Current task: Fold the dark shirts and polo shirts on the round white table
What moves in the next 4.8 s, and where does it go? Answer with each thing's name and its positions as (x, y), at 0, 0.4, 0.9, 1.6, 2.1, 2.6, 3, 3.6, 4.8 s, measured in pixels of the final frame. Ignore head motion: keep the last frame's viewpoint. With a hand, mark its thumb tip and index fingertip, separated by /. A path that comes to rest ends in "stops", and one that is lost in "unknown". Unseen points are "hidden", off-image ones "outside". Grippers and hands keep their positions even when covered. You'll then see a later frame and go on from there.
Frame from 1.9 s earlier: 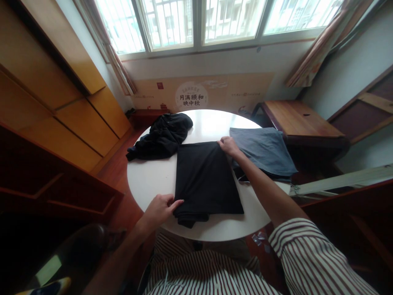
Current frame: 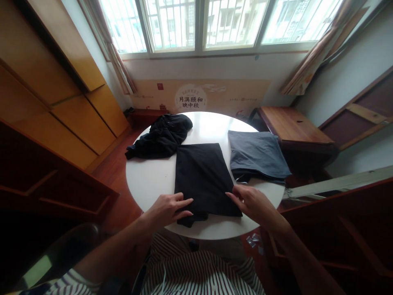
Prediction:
folded black shirt: (204, 181) (203, 183) (203, 183) (203, 183) (203, 183) (203, 183) (203, 183) (204, 185) (261, 159)
left hand: (190, 214)/(193, 201) (187, 214)/(188, 213) (192, 157)/(195, 152) (218, 159)/(222, 152) (215, 148)/(218, 144) (198, 154)/(202, 147) (193, 150)/(196, 143) (183, 199)/(175, 204) (249, 169)/(244, 162)
right hand: (228, 193)/(235, 200) (205, 157)/(202, 151) (189, 174)/(187, 163) (176, 218)/(168, 200) (186, 212)/(176, 203) (208, 196)/(200, 181) (217, 211)/(209, 192) (206, 154)/(210, 155) (269, 129)/(272, 126)

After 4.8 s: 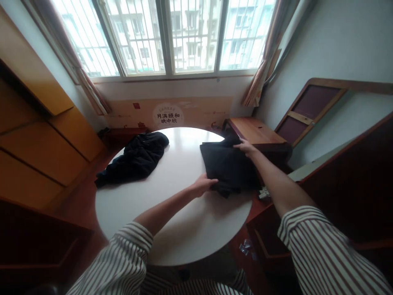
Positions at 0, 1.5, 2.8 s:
left hand: (221, 176)/(217, 170) (228, 170)/(227, 164) (154, 152)/(150, 147)
right hand: (233, 138)/(235, 135) (220, 148)/(222, 143) (179, 184)/(175, 177)

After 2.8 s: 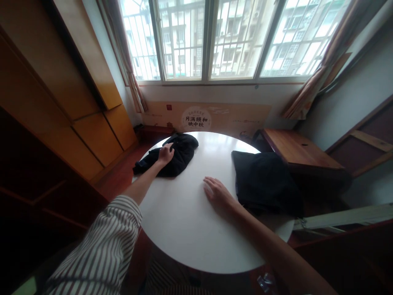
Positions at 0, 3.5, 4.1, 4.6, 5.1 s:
black polo shirt with white sleeve stripes: (172, 155) (197, 188) (198, 199) stops
left hand: (189, 153)/(185, 147) (177, 120)/(175, 119) (205, 208)/(210, 190) unknown
right hand: (205, 189)/(201, 181) (229, 122)/(229, 120) (231, 155)/(233, 156) (217, 148)/(219, 144) (226, 129)/(226, 132)

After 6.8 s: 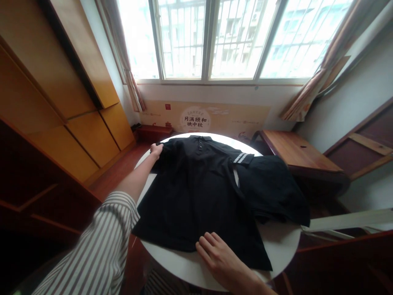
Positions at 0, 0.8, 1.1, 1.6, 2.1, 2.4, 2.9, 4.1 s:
black polo shirt with white sleeve stripes: (198, 197) (199, 200) (199, 200) (197, 199) (198, 207) stops
left hand: (164, 144)/(162, 145) (175, 192)/(178, 190) (144, 245)/(150, 230) (114, 240)/(134, 232) (136, 230)/(138, 231) (198, 180)/(192, 186) (200, 181)/(193, 188) (201, 182)/(195, 188)
right hand: (199, 257)/(197, 252) (226, 276)/(213, 266) (275, 278)/(251, 259) (286, 285)/(258, 269) (268, 234)/(263, 236) (248, 158)/(250, 160) (242, 153)/(246, 153) (212, 157)/(217, 153)

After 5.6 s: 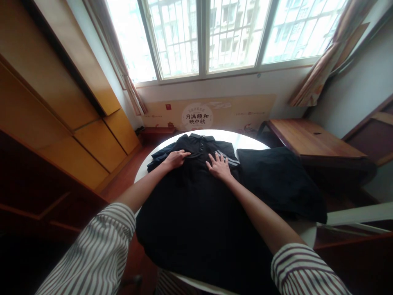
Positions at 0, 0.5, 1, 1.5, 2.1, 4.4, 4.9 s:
black polo shirt with white sleeve stripes: (200, 206) (202, 203) (199, 198) (198, 199) (198, 199) (195, 213) (198, 188)
left hand: (184, 159)/(189, 153) (184, 139)/(180, 141) (183, 135)/(181, 133) (193, 156)/(197, 151) (160, 245)/(169, 217) (62, 255)/(82, 264) (100, 181)/(103, 181)
right hand: (206, 162)/(210, 154) (224, 147)/(226, 145) unknown

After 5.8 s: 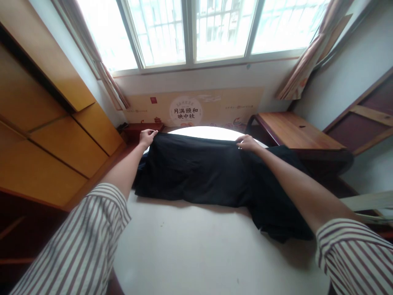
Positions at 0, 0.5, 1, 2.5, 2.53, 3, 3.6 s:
black polo shirt with white sleeve stripes: (192, 170) (191, 172) (192, 170) (193, 156) (195, 153) (212, 193) (211, 223)
left hand: (159, 131)/(157, 133) (163, 177)/(163, 171) (138, 196)/(151, 191) (144, 151)/(147, 144) (142, 147)/(145, 140) (80, 80)/(86, 87) (160, 172)/(155, 173)
right hand: (240, 145)/(235, 145) (234, 194)/(231, 183) (252, 202)/(250, 208) unknown

